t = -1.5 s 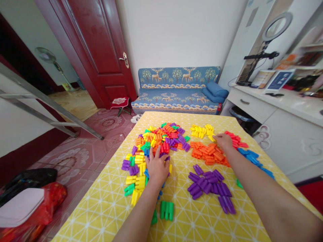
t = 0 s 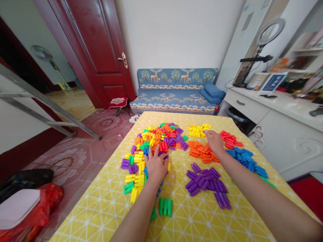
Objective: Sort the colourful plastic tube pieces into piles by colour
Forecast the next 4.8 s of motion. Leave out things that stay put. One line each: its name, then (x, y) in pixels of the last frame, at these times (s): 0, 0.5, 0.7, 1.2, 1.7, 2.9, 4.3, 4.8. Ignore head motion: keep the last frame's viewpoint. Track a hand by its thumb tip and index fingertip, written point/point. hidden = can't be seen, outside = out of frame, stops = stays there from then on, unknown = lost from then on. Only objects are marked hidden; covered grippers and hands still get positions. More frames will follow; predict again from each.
right hand: (205, 132)/(202, 134) (170, 170)/(171, 162) (170, 169)/(172, 160) (168, 170)/(169, 162) (167, 170)/(167, 164) (167, 172)/(166, 165) stops

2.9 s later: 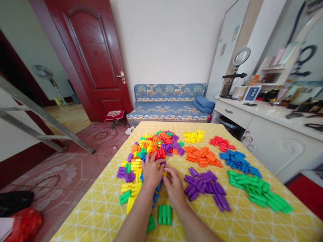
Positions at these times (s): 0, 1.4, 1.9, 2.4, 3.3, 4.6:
yellow tube piece: hidden (158, 169) (158, 169) (158, 169) (160, 163) (155, 159)

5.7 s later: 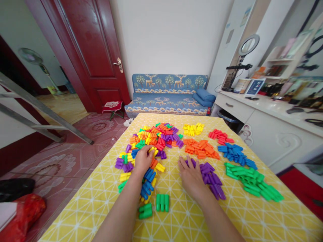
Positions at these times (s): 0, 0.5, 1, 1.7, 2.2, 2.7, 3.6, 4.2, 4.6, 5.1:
red tube piece: hidden hidden (165, 152) (171, 164) (173, 164) (173, 164) (172, 166) (217, 134) (223, 134) hidden
purple tube piece: hidden (163, 155) (164, 156) (167, 162) (188, 152) (196, 162) hidden hidden hidden hidden
yellow tube piece: (153, 151) (155, 152) (158, 154) stops
left hand: (153, 150)/(154, 148) (156, 154)/(156, 147) (159, 159)/(162, 147) (159, 161)/(163, 151) (160, 161)/(163, 150) (160, 160)/(163, 151) (160, 160)/(163, 151) (160, 160)/(163, 151) (160, 160)/(163, 151) (155, 155)/(159, 147)
right hand: (182, 173)/(175, 164) (169, 163)/(166, 152) (162, 158)/(162, 145) (167, 165)/(165, 160) (190, 152)/(190, 150) (196, 159)/(195, 161) (172, 169)/(169, 159) (214, 136)/(216, 133) (220, 133)/(222, 130) (172, 160)/(171, 151)

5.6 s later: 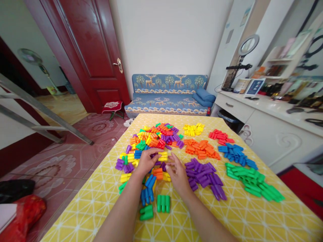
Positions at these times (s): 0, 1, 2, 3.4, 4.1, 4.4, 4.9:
yellow tube piece: (163, 156) (170, 163) (202, 130) hidden hidden hidden hidden
purple tube piece: (164, 166) (164, 166) (164, 166) (164, 166) (165, 168) (166, 172) (182, 163)
left hand: (160, 155)/(163, 152) (167, 159)/(171, 159) (163, 157)/(166, 156) stops
right hand: (167, 166)/(171, 153) (165, 164)/(170, 156) (199, 129)/(202, 130) (170, 178)/(163, 171) (162, 181)/(160, 170) (163, 180)/(164, 175) (183, 164)/(181, 160)

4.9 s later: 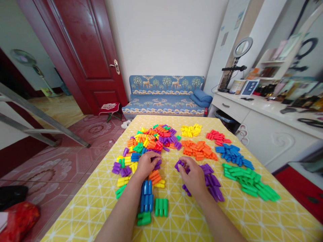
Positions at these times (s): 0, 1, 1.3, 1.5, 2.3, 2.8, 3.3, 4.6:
purple tube piece: (180, 165) (187, 167) hidden hidden hidden hidden hidden hidden
orange tube piece: (155, 177) (160, 173) (160, 171) (160, 171) (162, 171) stops
purple tube piece: hidden (157, 160) (160, 157) (162, 157) (170, 161) (167, 161) (169, 167) (184, 177)
left hand: (159, 158)/(161, 158) (155, 164)/(161, 156) (158, 161)/(159, 152) (158, 160)/(157, 154) (160, 163)/(167, 156) stops
right hand: (181, 166)/(179, 162) (170, 183)/(160, 179) (168, 185)/(156, 179) (168, 185)/(157, 179) (172, 183)/(162, 181) (173, 169)/(166, 159) (171, 170)/(168, 168) (181, 164)/(179, 164)

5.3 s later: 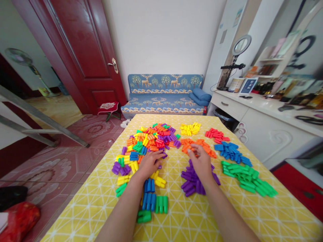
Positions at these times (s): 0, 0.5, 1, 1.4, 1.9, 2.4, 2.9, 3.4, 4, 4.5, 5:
orange tube piece: (194, 149) (208, 154) (212, 154) hidden hidden hidden hidden hidden hidden hidden hidden
purple tube piece: (164, 156) (164, 156) (164, 155) (161, 159) (162, 161) (164, 164) (183, 161) stops
left hand: (161, 162)/(167, 155) (161, 161)/(166, 155) (161, 162)/(166, 155) (158, 162)/(166, 156) (159, 163)/(164, 157) (161, 161)/(164, 159) stops
right hand: (189, 151)/(190, 148) (207, 150)/(210, 148) (178, 157)/(177, 147) (165, 169)/(162, 154) (165, 168)/(162, 156) (166, 167)/(162, 157) (184, 162)/(181, 161) (164, 169)/(160, 155) (164, 169)/(161, 158) stops

